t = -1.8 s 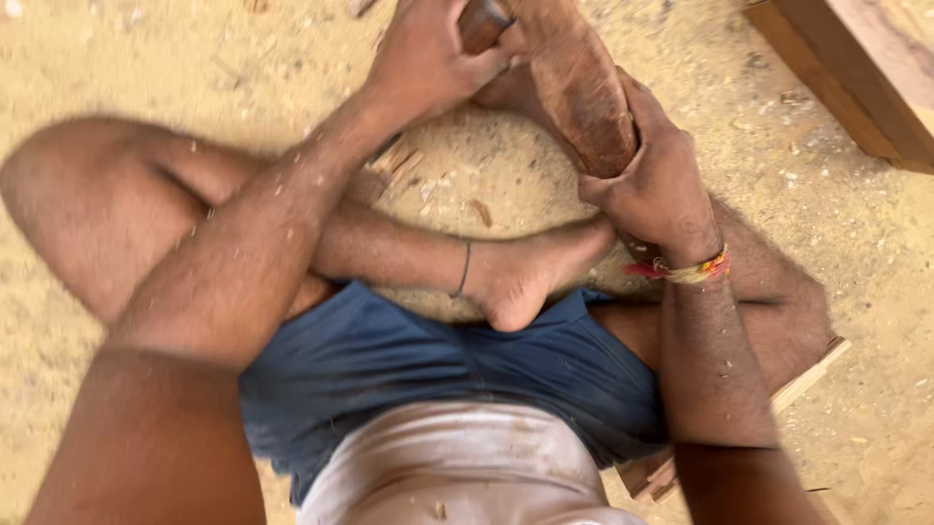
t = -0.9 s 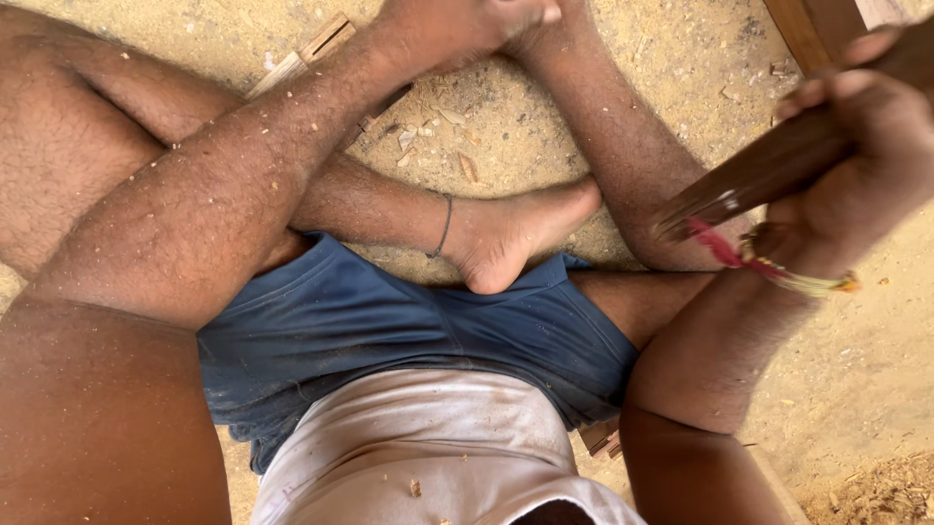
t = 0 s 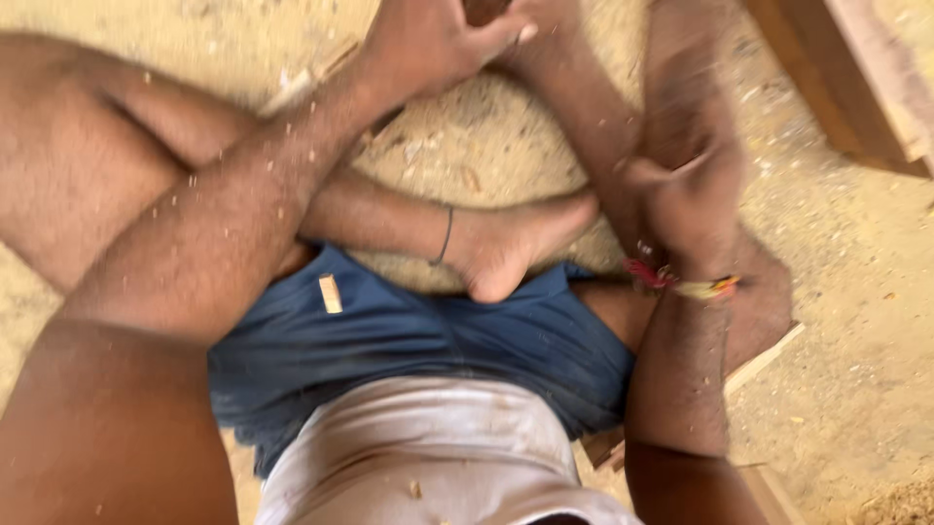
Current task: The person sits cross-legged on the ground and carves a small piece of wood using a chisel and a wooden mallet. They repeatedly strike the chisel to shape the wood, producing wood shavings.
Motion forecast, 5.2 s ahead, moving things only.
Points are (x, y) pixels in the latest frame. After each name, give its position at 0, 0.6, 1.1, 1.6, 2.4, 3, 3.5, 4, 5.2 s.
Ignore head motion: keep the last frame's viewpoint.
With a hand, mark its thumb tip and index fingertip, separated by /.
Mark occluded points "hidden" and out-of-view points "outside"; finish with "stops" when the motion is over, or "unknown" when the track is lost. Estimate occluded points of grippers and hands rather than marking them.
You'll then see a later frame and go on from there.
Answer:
wooden mallet: (686, 88) (657, 75) (794, 77) (718, 69) (646, 75) (626, 74) (624, 76) (624, 82) outside
wooden-handled chisel: (485, 10) (498, 5) (508, 1) (512, 5) outside outside outside outside outside
left hand: (509, 39)/(472, 19) (530, 11)/(523, 9) (545, 25)/outside (544, 38)/outside unknown
right hand: (637, 154)/(674, 73) (606, 153)/(643, 86) (716, 128)/(791, 58) (652, 131)/(718, 57) (601, 157)/(638, 94) (591, 163)/(644, 78) (590, 169)/(650, 73) (588, 163)/(657, 72) (587, 41)/outside

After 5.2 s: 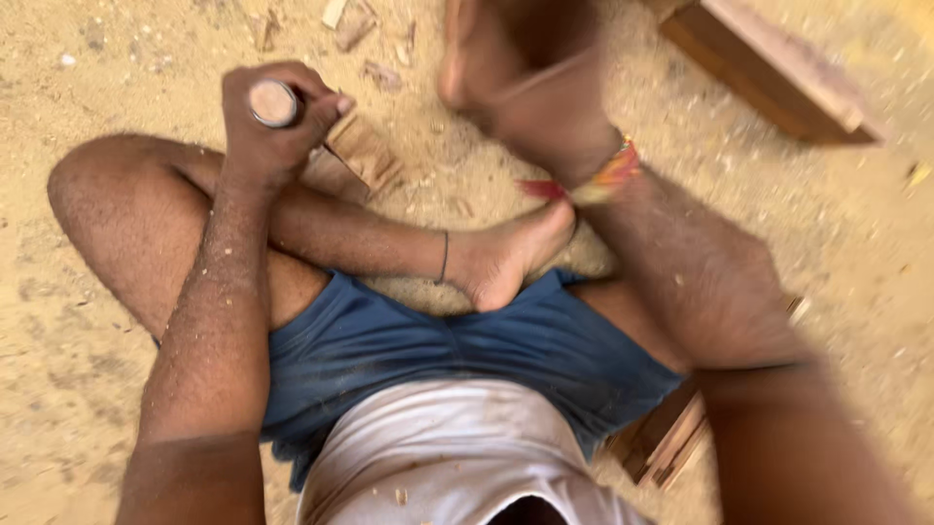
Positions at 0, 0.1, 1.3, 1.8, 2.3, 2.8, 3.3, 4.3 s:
wooden mallet: (543, 29) (308, 80) (546, 70) (556, 70) (342, 54) (519, 49) (623, 13) (535, 107)
wooden-handled chisel: (277, 105) (278, 104) (287, 69) (308, 76) (300, 104) (292, 130) (292, 137) (365, 119)
left hand: (331, 112)/(319, 112) (328, 113)/(316, 112) (369, 66)/(342, 76) (378, 73)/(354, 89) (364, 94)/(346, 109) (357, 116)/(339, 130) (360, 132)/(344, 138) (435, 127)/(414, 123)
right hand: (480, 87)/(483, 22) (469, 91)/(461, 27) (513, 130)/(540, 84) (515, 116)/(543, 68) (520, 109)/(515, 50) (500, 136)/(514, 68) (520, 45)/(550, 7) (526, 169)/(544, 113)

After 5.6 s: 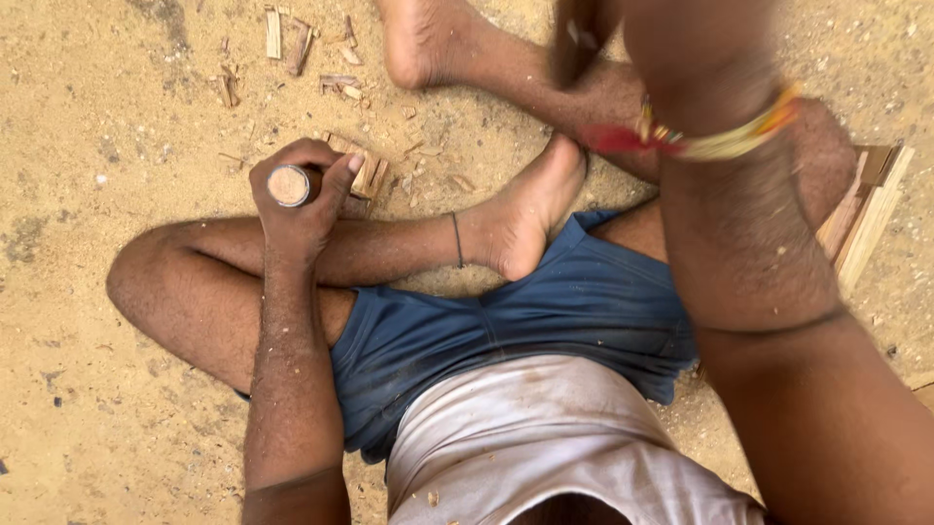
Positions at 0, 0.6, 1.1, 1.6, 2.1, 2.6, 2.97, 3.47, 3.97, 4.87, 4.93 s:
wooden mallet: (584, 32) (525, 34) (452, 66) (520, 80) (572, 86) (500, 90) (598, 76) (563, 84) (521, 82) (333, 131) (316, 101)
wooden-handled chisel: (296, 185) (299, 196) (229, 155) (352, 94) (408, 84) (411, 79) (401, 79) (389, 80) (354, 123) (292, 202) (286, 190)
left hand: (356, 161)/(343, 174) (357, 165)/(347, 181) (200, 137)/(204, 147) (413, 101)/(388, 103) (454, 90)/(415, 73) (435, 76)/(421, 70) (438, 67)/(409, 78) (425, 65)/(395, 64) unknown
right hand: (533, 39)/outside (460, 67)/(478, 25) (495, 140)/(498, 47) (513, 131)/(531, 66) (556, 123)/(549, 74) (535, 132)/(543, 69) (566, 104)/(575, 76) (553, 117)/(568, 59) (559, 116)/(574, 48) (505, 160)/(464, 63) (507, 146)/(475, 39)

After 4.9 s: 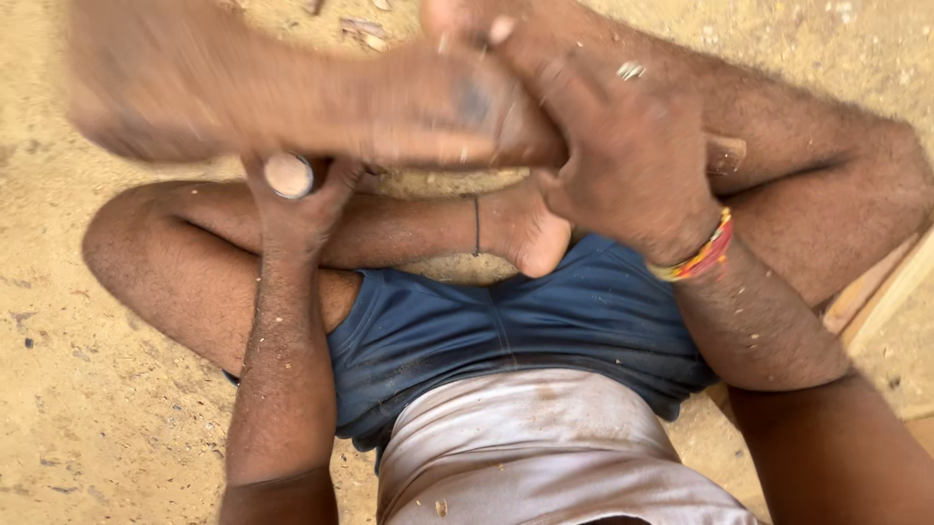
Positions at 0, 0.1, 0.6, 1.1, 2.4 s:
wooden mallet: (343, 102) (326, 65) (506, 68) (499, 43) (506, 50)
wooden-handled chisel: (290, 175) (283, 161) (256, 146) (160, 83) hidden
left hand: (348, 141)/(330, 137) (340, 139)/(320, 131) (327, 115)/(307, 123) (178, 28)/(148, 22) (401, 8)/(372, 18)
right hand: (539, 150)/(509, 32) (545, 136)/(531, 4) (580, 122)/(602, 10) (564, 89)/(567, 7) (564, 93)/(569, 40)

